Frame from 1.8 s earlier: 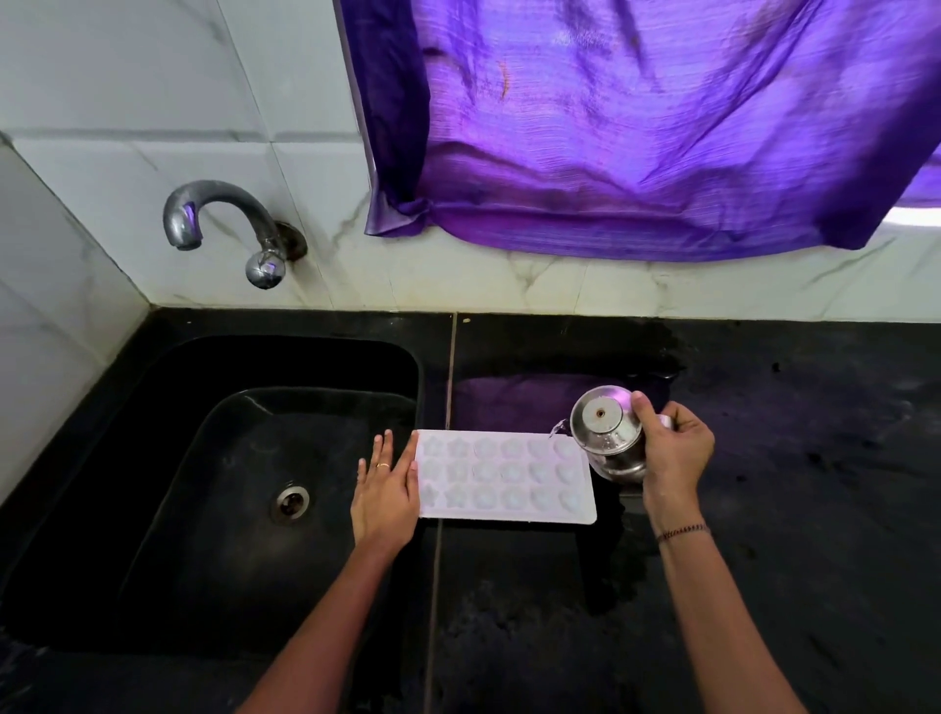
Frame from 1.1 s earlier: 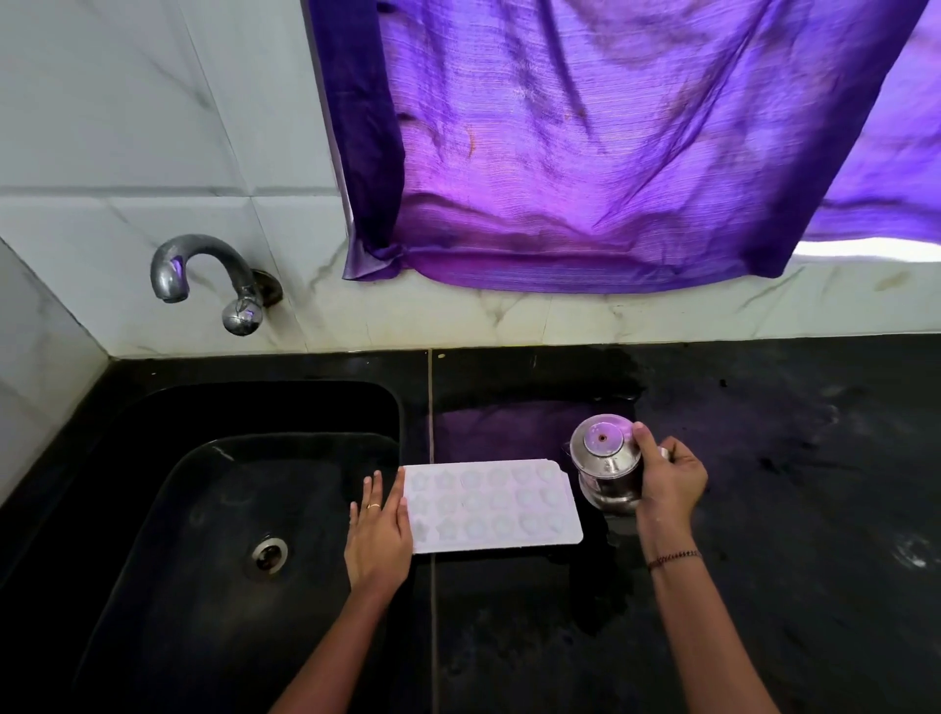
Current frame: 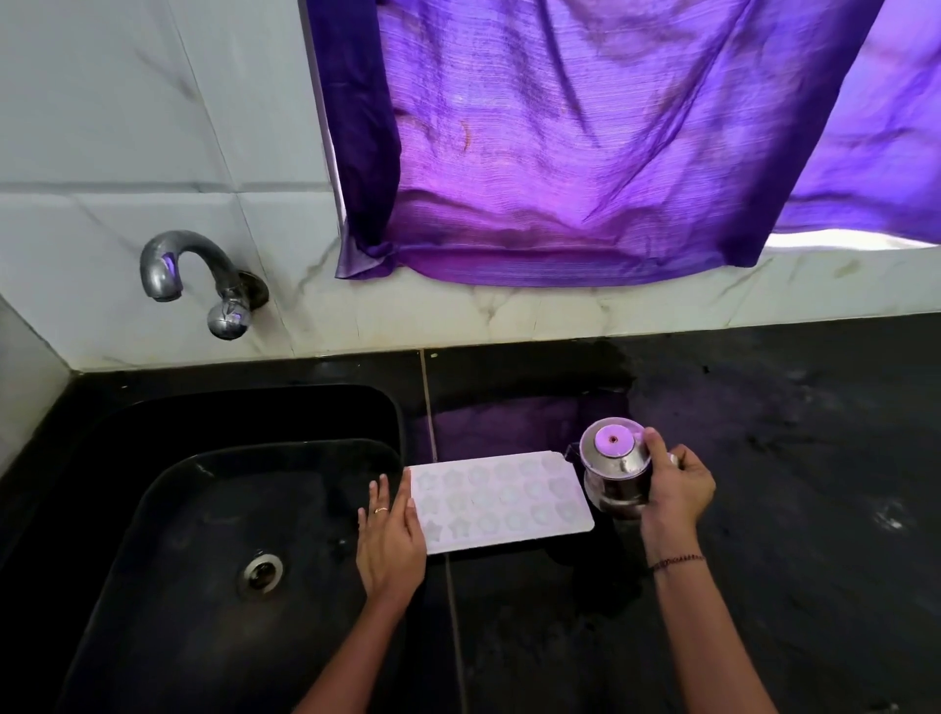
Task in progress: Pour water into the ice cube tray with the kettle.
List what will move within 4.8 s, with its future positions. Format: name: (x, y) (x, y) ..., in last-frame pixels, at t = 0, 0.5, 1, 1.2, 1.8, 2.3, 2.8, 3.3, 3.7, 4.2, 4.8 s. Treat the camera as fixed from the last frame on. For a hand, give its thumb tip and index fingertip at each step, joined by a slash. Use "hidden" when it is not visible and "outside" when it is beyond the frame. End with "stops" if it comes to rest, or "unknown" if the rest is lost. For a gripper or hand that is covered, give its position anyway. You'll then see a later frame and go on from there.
small steel kettle: (616, 465) (619, 485) (620, 490) (621, 493) (612, 488) (599, 482) (593, 480) (579, 481) (571, 482) (570, 478) (548, 481)
right hand: (646, 432)/(670, 469) (648, 453)/(674, 491) (647, 459)/(670, 494) (647, 462)/(671, 498) (636, 457)/(662, 494) (620, 448)/(647, 484) (618, 446)/(643, 482) (600, 444)/(626, 480) (591, 443)/(614, 478) (594, 443)/(620, 478) (564, 440)/(593, 474)

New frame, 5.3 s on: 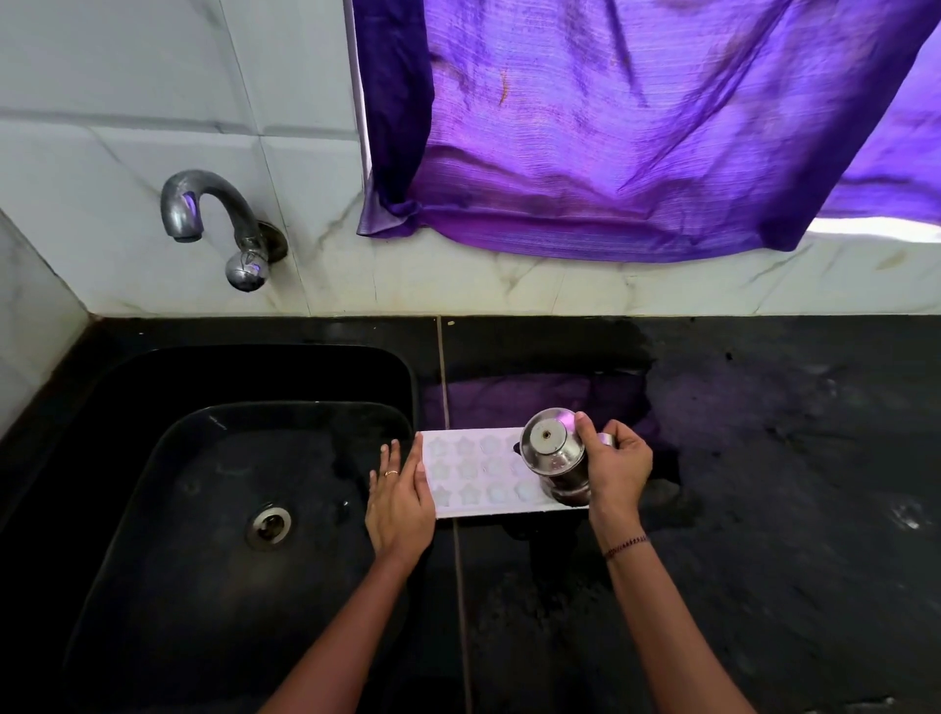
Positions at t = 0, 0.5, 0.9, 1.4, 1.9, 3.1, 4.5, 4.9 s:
small steel kettle: (557, 453) (559, 453) (536, 447) (526, 451) (525, 451) (494, 446) (502, 475) (505, 472)
right hand: (578, 415)/(601, 448) (581, 415)/(607, 451) (557, 409)/(586, 442) (543, 412)/(571, 444) (544, 411)/(572, 445) (509, 403)/(537, 438) (516, 435)/(554, 470) (524, 434)/(562, 469)

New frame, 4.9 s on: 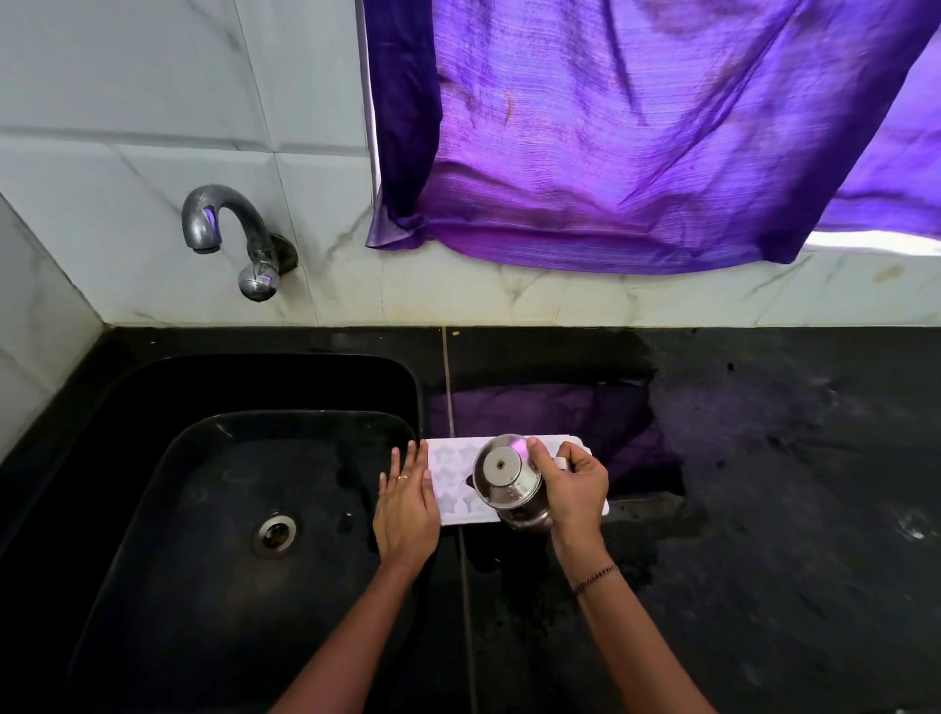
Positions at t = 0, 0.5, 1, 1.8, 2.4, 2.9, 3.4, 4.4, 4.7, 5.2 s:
small steel kettle: (510, 478) (536, 480) (534, 479) (554, 480) (568, 482) (566, 482) (586, 480) (600, 485) (606, 484) (620, 487)
right hand: (529, 441)/(567, 475) (554, 443)/(582, 474) (552, 441)/(581, 476) (573, 442)/(605, 478) (587, 444)/(615, 483) (582, 444)/(614, 482) (608, 443)/(635, 482) (620, 449)/(646, 490) (629, 450)/(656, 491) (645, 455)/(664, 494)

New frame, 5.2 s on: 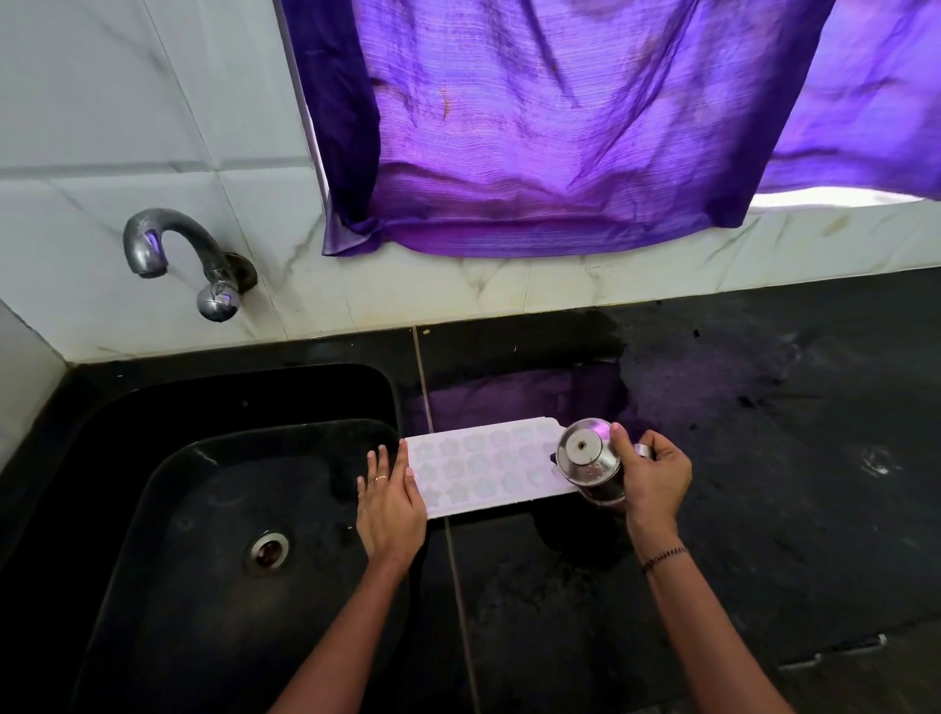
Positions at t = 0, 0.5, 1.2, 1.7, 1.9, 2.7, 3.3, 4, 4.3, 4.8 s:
small steel kettle: (593, 459) (595, 460) (611, 468) (616, 466) (613, 458) (482, 404) (463, 361) stops
left hand: (403, 473)/(394, 442) (403, 473)/(394, 441) (404, 473)/(395, 442) (404, 471)/(394, 441) (406, 464)/(388, 438) (445, 391)/(450, 379) (439, 346)/(437, 341) (439, 342)/(425, 353) (440, 342)/(426, 351) (409, 376)/(405, 382)
right hand: (613, 425)/(633, 460) (616, 427)/(643, 464) (634, 436)/(660, 473) (637, 432)/(663, 469) (638, 424)/(664, 464) (505, 362)/(518, 387) (482, 332)/(478, 333) (478, 335)/(476, 348) (476, 335)/(475, 347) (528, 361)/(528, 374)

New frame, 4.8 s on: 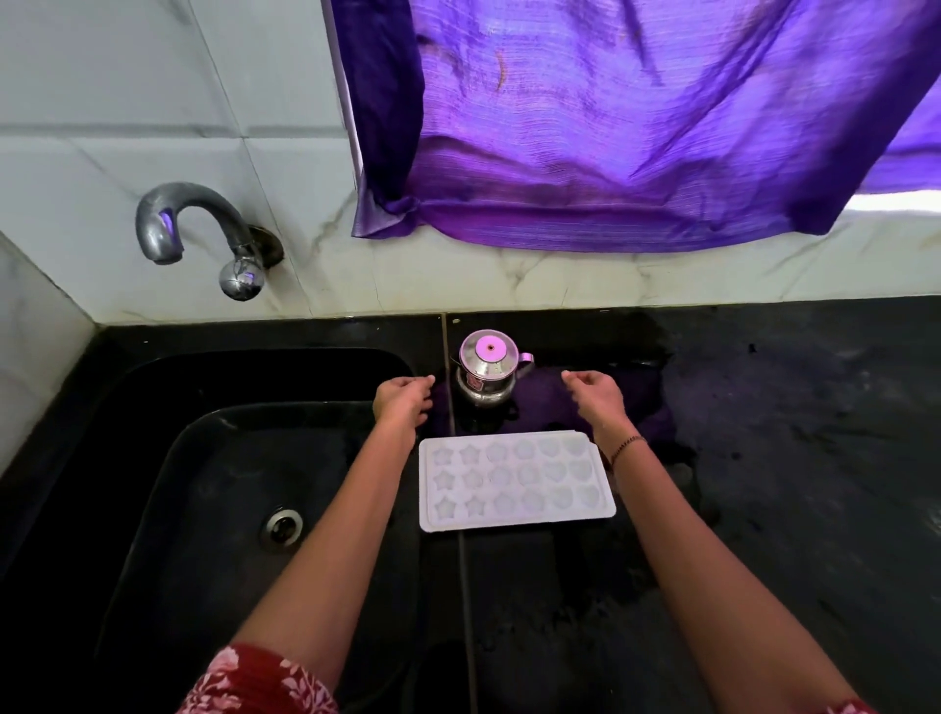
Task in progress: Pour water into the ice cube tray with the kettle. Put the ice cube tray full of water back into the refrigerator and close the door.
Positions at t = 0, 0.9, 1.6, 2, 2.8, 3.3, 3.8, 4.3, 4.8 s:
white ice cube tray: (515, 478) (515, 489) (492, 562) (467, 628) outside outside outside outside hidden
left hand: (433, 376)/(429, 383) (425, 509)/(439, 508) (378, 607)/(395, 599) outside outside outside outside unknown
right hand: (563, 370)/(561, 383) (609, 493)/(593, 484) (589, 538)/(575, 525) (564, 568)/(549, 553) (486, 712)/(465, 696) outside outside outside outside

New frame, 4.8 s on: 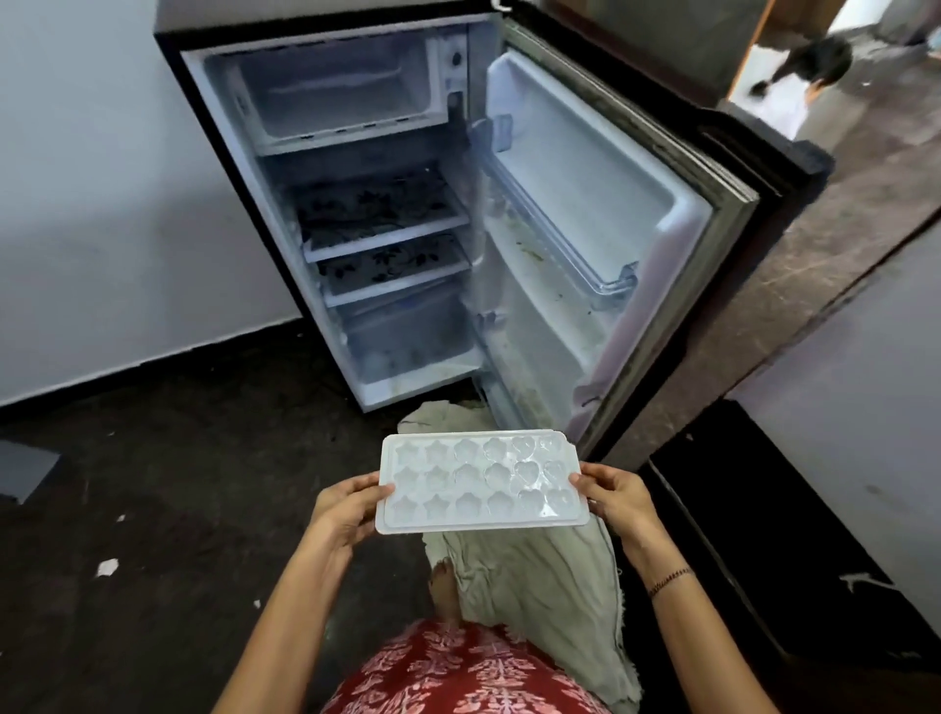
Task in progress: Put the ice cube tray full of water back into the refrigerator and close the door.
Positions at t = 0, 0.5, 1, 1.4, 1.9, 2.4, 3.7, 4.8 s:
white ice cube tray: (481, 480) (413, 387) (386, 315) (381, 236) (366, 167) (352, 121) (349, 103) (336, 83)
left hand: (394, 491)/(390, 479) (339, 404)/(326, 395) (321, 327)/(307, 323) (323, 243)/(308, 241) (309, 169)/(296, 170) (291, 131)/(287, 127) (346, 151)/(321, 116) (340, 118)/(318, 95)
right hand: (569, 480)/(566, 471) (484, 377)/(494, 371) (450, 296)/(461, 299) (439, 220)/(450, 226) (421, 151)/(426, 161) (413, 100)/(414, 107) (381, 148)/(390, 116) (356, 114)/(357, 94)

